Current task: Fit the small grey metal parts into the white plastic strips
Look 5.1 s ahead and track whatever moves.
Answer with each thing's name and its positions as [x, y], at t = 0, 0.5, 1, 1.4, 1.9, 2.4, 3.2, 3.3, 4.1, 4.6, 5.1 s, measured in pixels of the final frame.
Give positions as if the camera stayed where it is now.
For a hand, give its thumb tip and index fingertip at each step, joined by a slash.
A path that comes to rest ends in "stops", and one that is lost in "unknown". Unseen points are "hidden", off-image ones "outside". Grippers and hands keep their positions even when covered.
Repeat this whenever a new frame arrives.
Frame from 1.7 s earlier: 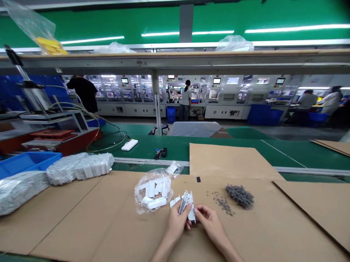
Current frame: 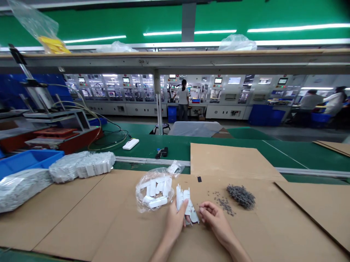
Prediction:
bunch of white plastic strips: [182, 199] [188, 203] [190, 204] [189, 203] [190, 203] [190, 204] [183, 200] [181, 198] [187, 203] stops
left hand: [188, 200]/[187, 200] [193, 205]/[193, 205] [196, 207]/[198, 206] [193, 205]/[193, 204] [193, 206]/[194, 204] [194, 206]/[194, 205] [187, 201]/[187, 207] [185, 200]/[185, 206] [190, 205]/[192, 204] stops
right hand: [202, 209]/[201, 209] [200, 208]/[199, 213] [200, 205]/[200, 209] [198, 208]/[197, 212] [199, 207]/[198, 214] [200, 209]/[200, 213] [207, 200]/[206, 201] [210, 197]/[209, 195] [196, 206]/[194, 211] stops

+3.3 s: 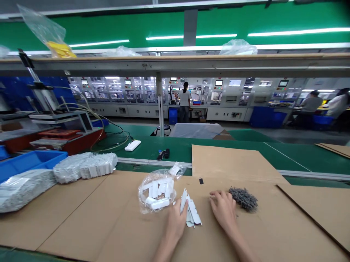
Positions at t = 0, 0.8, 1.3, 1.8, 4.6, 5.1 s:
bunch of white plastic strips: [184, 200] [190, 205] [188, 204] [190, 204] [181, 199] [182, 200]
left hand: [187, 202]/[188, 208] [193, 208]/[195, 206] [192, 206]/[192, 204] [193, 206]/[194, 204] [185, 201]/[187, 204] [186, 201]/[188, 205]
right hand: [212, 199]/[211, 198] [198, 208]/[197, 213] stops

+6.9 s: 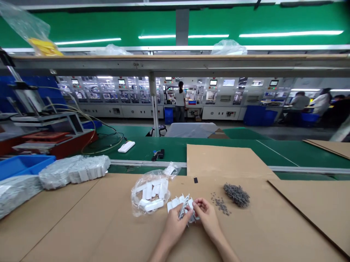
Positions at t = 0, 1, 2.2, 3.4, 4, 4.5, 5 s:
bunch of white plastic strips: [184, 208] [182, 205] [183, 208] [174, 203] stops
left hand: [191, 209]/[193, 213] [185, 204]/[185, 201] [188, 206]/[186, 208] [183, 203]/[181, 207] stops
right hand: [194, 203]/[193, 205] [191, 207]/[189, 208] [192, 209]/[192, 213] [212, 194]/[213, 193] [211, 196]/[212, 194] [214, 196]/[214, 194] [207, 196]/[207, 199]

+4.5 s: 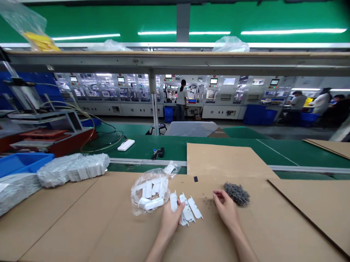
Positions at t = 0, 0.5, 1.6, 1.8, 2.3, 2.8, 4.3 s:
bunch of white plastic strips: [173, 202] [174, 202] [183, 213] [184, 213] [185, 215] [184, 213] hidden
left hand: [184, 202]/[181, 207] [185, 202]/[182, 206] [183, 203]/[186, 214] [185, 204]/[188, 215] [186, 204]/[189, 215] [183, 204]/[183, 216] [186, 200]/[182, 195]
right hand: [214, 195]/[213, 193] [207, 195]/[207, 198] [189, 210]/[186, 210] [189, 209]/[186, 207] [189, 209]/[189, 208] [187, 213]/[187, 215] [192, 209]/[189, 200]

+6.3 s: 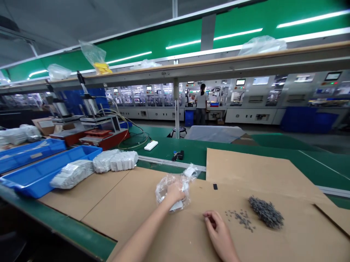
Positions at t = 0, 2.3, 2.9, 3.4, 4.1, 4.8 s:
clear plastic bag: [172, 192] [184, 218] [185, 221] [189, 220] [185, 222] [189, 218]
bundle of white plastic strips: [176, 203] [195, 221] [196, 221] [155, 192] [175, 233] [169, 221]
left hand: [185, 195]/[185, 184] [192, 228]/[204, 214] [191, 227]/[204, 215] [164, 192]/[164, 188] [170, 233]/[180, 228] [173, 228]/[176, 223]
right hand: [207, 218]/[204, 217] [209, 212]/[206, 205] [211, 212]/[208, 214] [217, 210]/[216, 208] [201, 234]/[199, 215] [206, 227]/[199, 222]

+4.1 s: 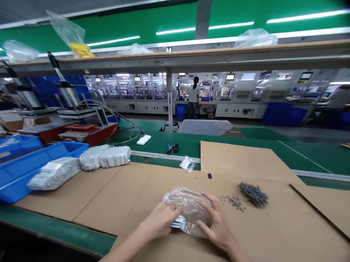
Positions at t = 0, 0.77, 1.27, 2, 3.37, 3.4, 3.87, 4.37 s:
clear plastic bag: [187, 210] [189, 205] [191, 203] [185, 210] [192, 198] [192, 198] [190, 188] hidden
bundle of white plastic strips: [178, 221] [171, 210] [175, 211] [170, 189] [175, 185] [174, 185] [172, 187] [158, 178]
left hand: [171, 222]/[181, 216] [174, 216]/[177, 212] [176, 217]/[179, 213] [175, 198]/[174, 195] [178, 188]/[176, 186] [178, 187]/[176, 185] [179, 187]/[176, 184] [166, 177]/[163, 176]
right hand: [202, 219]/[199, 203] [205, 212]/[198, 208] [190, 220]/[187, 214] [195, 183]/[190, 175] unknown

